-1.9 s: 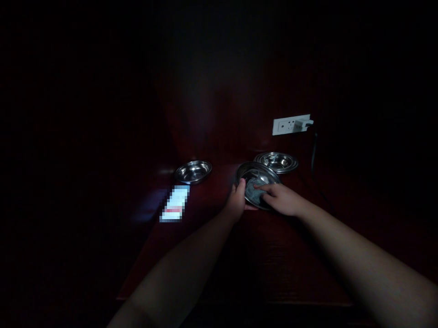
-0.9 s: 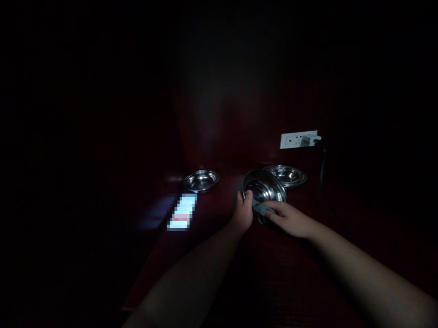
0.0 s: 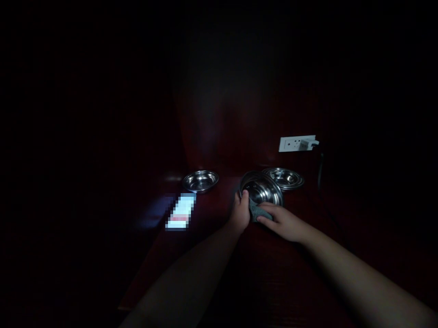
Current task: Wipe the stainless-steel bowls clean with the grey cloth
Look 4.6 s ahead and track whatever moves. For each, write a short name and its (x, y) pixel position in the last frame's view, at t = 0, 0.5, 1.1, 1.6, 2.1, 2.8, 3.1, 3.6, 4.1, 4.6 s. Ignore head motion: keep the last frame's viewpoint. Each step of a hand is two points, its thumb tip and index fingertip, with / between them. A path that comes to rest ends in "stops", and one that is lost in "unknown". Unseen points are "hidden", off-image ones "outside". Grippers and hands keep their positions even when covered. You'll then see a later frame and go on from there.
grey cloth: (259, 212) (254, 211) (255, 210) (255, 208) (253, 206) (257, 203) (260, 202) stops
right hand: (257, 218)/(256, 221) (256, 222)/(252, 219) (257, 216)/(251, 216) (254, 216)/(251, 217) (252, 212)/(250, 213) (256, 205)/(259, 208) (258, 204)/(260, 208) (258, 203)/(258, 206) (262, 204)/(264, 210) (260, 205)/(261, 211)

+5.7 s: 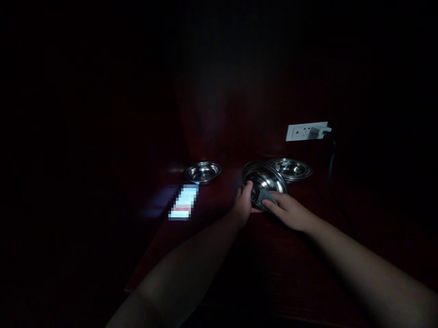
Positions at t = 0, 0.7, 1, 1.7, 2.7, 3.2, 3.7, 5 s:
stainless-steel bowl: (264, 185) (263, 184) (260, 183) (259, 185) (262, 185) hidden hidden (255, 180)
grey cloth: (266, 199) (265, 198) (267, 195) (259, 198) (260, 200) (260, 202) (265, 207) (267, 188)
left hand: (250, 181)/(254, 182) (248, 180)/(254, 182) (244, 179)/(256, 182) (242, 178)/(253, 182) (247, 179)/(256, 182) unknown
right hand: (262, 201)/(260, 207) (262, 204)/(261, 208) (264, 200)/(266, 204) (262, 204)/(263, 208) (261, 204)/(263, 209) (260, 210)/(262, 212) (267, 216)/(266, 211) (269, 197)/(264, 190)

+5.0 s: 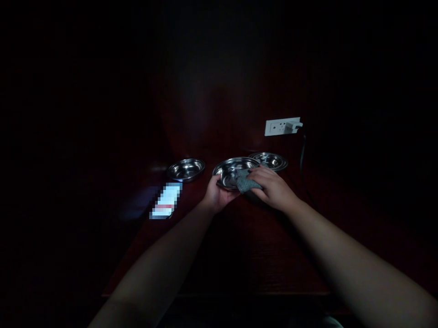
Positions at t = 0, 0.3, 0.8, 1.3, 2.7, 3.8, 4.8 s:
stainless-steel bowl: (237, 174) (234, 172) (240, 176) (248, 179) (250, 181) (246, 183) (241, 183)
grey cloth: (246, 181) (254, 179) (259, 170) (266, 170) (267, 170) (263, 170) (260, 175)
left hand: (222, 175)/(234, 176) (224, 175)/(233, 174) (226, 178)/(233, 175) (231, 179)/(237, 177) (236, 181)/(235, 176) (227, 176)/(235, 177) (228, 180)/(230, 176)
right hand: (248, 189)/(244, 183) (252, 182)/(248, 175) (260, 173)/(261, 166) (263, 176)/(261, 176) (264, 175)/(262, 177) (262, 175)/(259, 175) (258, 180)/(256, 181)

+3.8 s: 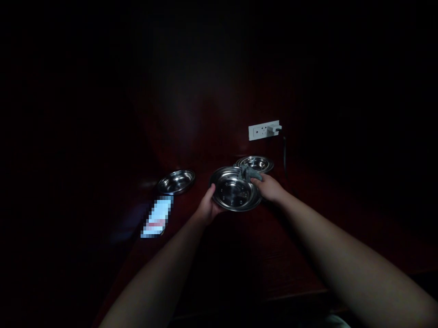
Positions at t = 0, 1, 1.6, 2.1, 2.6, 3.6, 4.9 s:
grey cloth: (251, 174) (249, 179) (250, 175) (250, 178) (250, 180) (248, 183) (246, 185)
left hand: (216, 185)/(225, 184) (218, 188)/(221, 184) (224, 187)/(217, 178) (218, 185)/(219, 181) (213, 184)/(227, 186) (226, 192)/(218, 181) (217, 189)/(214, 182)
right hand: (251, 179)/(249, 179) (247, 184)/(247, 185) (250, 181)/(248, 181) (249, 184)/(248, 184) (251, 186)/(249, 186) (249, 176)/(246, 181) (245, 188)/(245, 187)

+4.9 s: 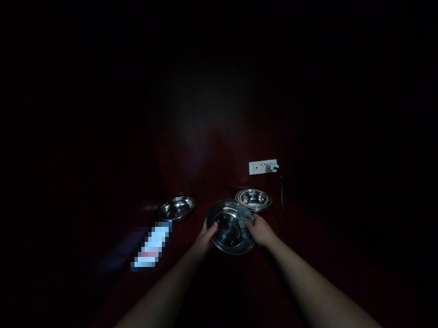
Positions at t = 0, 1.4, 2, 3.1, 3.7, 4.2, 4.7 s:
stainless-steel bowl: (231, 227) (232, 234) (231, 226) (236, 239) (232, 226) (236, 241) (237, 241)
grey cloth: (245, 218) (246, 225) (245, 220) (246, 226) (248, 223) (247, 231) (246, 230)
left hand: (217, 220)/(215, 212) (215, 229)/(219, 223) (214, 218)/(215, 212) (216, 226)/(225, 230) (219, 228)/(223, 219) (217, 226)/(226, 229) (213, 215)/(230, 225)
right hand: (245, 221)/(244, 220) (243, 224)/(243, 225) (244, 221)/(243, 224) (243, 225)/(244, 228) (246, 220)/(247, 226) (242, 228)/(246, 234) (242, 227)/(245, 232)

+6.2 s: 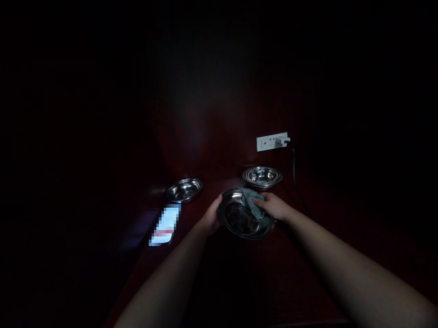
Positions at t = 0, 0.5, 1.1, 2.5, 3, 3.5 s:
stainless-steel bowl: (247, 213) (243, 204) (247, 217) (246, 229) (245, 229) (246, 223)
grey cloth: (255, 202) (257, 199) (254, 206) (249, 200) (251, 197) (273, 196)
left hand: (222, 196)/(236, 200) (227, 200)/(230, 195) (221, 197)/(236, 203) (225, 208)/(231, 218) stops
right hand: (253, 201)/(254, 203) (255, 196)/(255, 200) (253, 202)/(254, 205) (251, 194)/(252, 203) (254, 194)/(250, 197) (272, 181)/(276, 195)

